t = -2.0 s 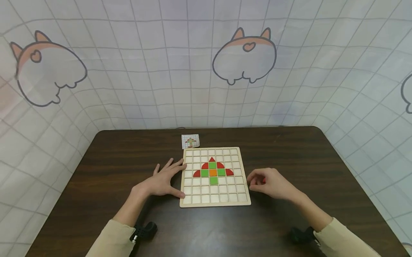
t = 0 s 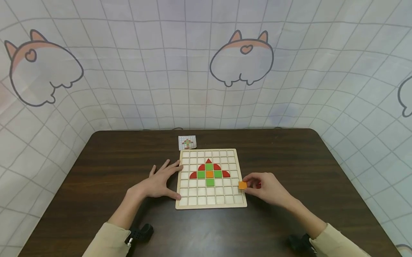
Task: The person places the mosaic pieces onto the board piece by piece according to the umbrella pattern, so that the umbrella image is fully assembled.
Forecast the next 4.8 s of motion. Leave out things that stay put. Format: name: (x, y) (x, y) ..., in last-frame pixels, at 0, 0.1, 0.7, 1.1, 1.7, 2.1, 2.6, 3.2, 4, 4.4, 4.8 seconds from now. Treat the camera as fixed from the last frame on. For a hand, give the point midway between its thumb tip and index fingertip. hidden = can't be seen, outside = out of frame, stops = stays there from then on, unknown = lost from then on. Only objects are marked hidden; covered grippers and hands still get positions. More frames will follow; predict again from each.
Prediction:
orange square tile: (243, 185) (238, 186) (216, 191) (210, 191) stops
red quarter-circle tile: (260, 180) (260, 180) (260, 180) (260, 180) (259, 180) (259, 179) (259, 179) (257, 178) (227, 189) (216, 196) (211, 200)
right hand: (242, 185) (237, 185) (217, 190) (212, 189) (232, 180) (255, 176) (256, 176) (253, 176) (225, 187) (214, 194) (209, 199)

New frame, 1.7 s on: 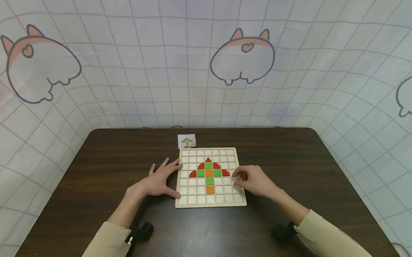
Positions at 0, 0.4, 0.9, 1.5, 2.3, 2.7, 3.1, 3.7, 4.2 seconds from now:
red quarter-circle tile: (259, 179) (259, 178) (258, 178) (256, 177) (227, 188) (216, 195) (211, 198) stops
right hand: (232, 179) (255, 175) (255, 175) (252, 174) (225, 186) (214, 193) (209, 197) (217, 194) (246, 186)

